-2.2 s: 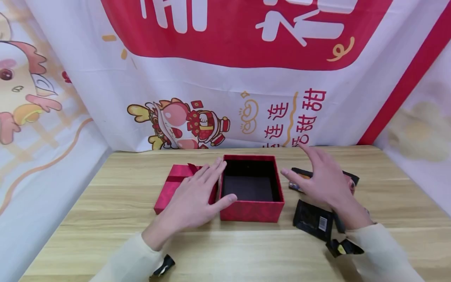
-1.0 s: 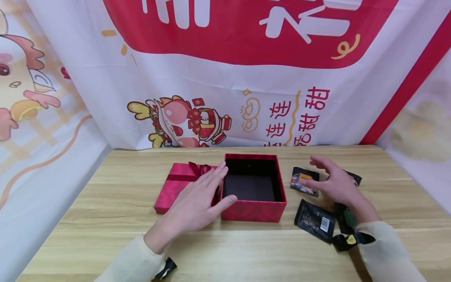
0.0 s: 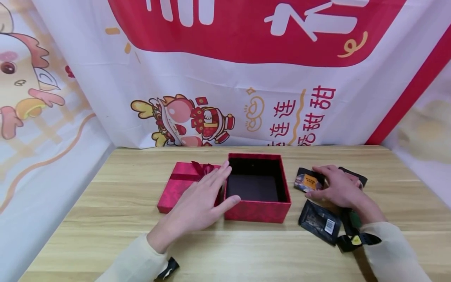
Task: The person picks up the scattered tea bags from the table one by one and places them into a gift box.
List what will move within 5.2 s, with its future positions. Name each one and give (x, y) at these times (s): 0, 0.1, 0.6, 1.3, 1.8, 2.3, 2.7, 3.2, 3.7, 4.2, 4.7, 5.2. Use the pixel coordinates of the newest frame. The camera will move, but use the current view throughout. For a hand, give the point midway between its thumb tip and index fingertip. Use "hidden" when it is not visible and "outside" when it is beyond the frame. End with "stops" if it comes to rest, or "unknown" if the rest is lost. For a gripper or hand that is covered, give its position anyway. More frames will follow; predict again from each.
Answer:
black tea bag with orange label: (309, 181) (310, 182) (309, 182) (308, 172) (303, 166) (293, 164) (277, 167) (262, 173) (260, 180) (260, 182) (257, 192) (257, 192)
right hand: (304, 179) (304, 180) (304, 179) (302, 171) (297, 166) (288, 164) (273, 167) (258, 173) (256, 180) (255, 181) (262, 171) (297, 155)

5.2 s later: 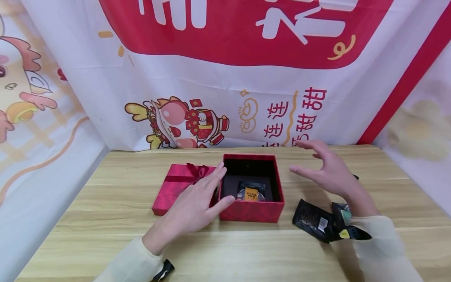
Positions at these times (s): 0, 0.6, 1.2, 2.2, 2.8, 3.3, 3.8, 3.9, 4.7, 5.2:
black tea bag with red label: (341, 180) (341, 180) (341, 180) (333, 179) (332, 180) (335, 181) (335, 180) (334, 180) (328, 171) (314, 166)
right hand: (290, 155) (320, 155) (335, 163) (329, 177) (330, 179) (330, 179) (329, 177) (329, 177) (324, 170) (314, 165)

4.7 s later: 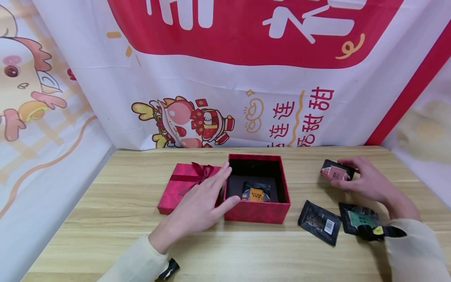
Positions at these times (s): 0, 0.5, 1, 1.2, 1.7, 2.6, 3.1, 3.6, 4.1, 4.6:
black tea bag with red label: (337, 172) (326, 166) (312, 164) (306, 164) (293, 163) (260, 174) (257, 176) (256, 181) (256, 182) (255, 188)
right hand: (330, 171) (320, 166) (306, 164) (301, 164) (287, 163) (254, 174) (251, 176) (251, 179) (250, 181) (277, 172)

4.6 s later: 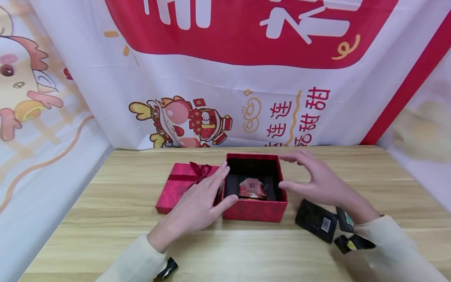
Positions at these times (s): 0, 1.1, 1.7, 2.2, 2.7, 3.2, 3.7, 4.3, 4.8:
black tea bag with barcode: (316, 221) (316, 221) (316, 221) (316, 221) (316, 215) (315, 214) (316, 208) (318, 191) (304, 176)
right hand: (275, 171) (315, 193) (313, 201) (308, 210) (305, 213) (304, 215) (306, 209) (308, 191) (295, 176)

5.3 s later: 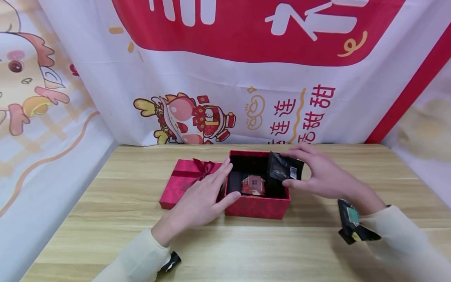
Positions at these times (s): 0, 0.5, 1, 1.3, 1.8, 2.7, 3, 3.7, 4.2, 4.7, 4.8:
black tea bag with barcode: (285, 168) (270, 168) (262, 173) (260, 175) (258, 177) (256, 189) stops
black tea bag with green label: (353, 216) (353, 216) (353, 216) (353, 216) (353, 216) (353, 216) (353, 216) (353, 216) (362, 218) (358, 210) (356, 208)
right hand: (277, 168) (261, 167) (254, 173) (253, 175) (252, 177) (286, 172) (320, 184) (348, 208) (348, 214) (344, 207) (341, 204)

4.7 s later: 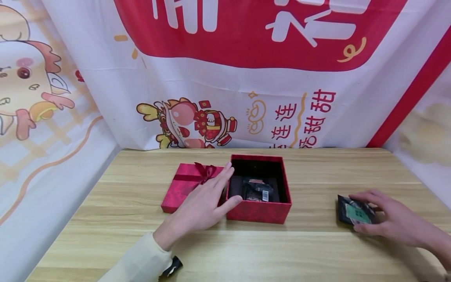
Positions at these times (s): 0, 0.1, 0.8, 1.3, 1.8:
black tea bag with green label: (357, 212) (354, 210) (329, 191) (301, 173) (272, 170)
right hand: (346, 211) (343, 208) (319, 188) (290, 173) (264, 167)

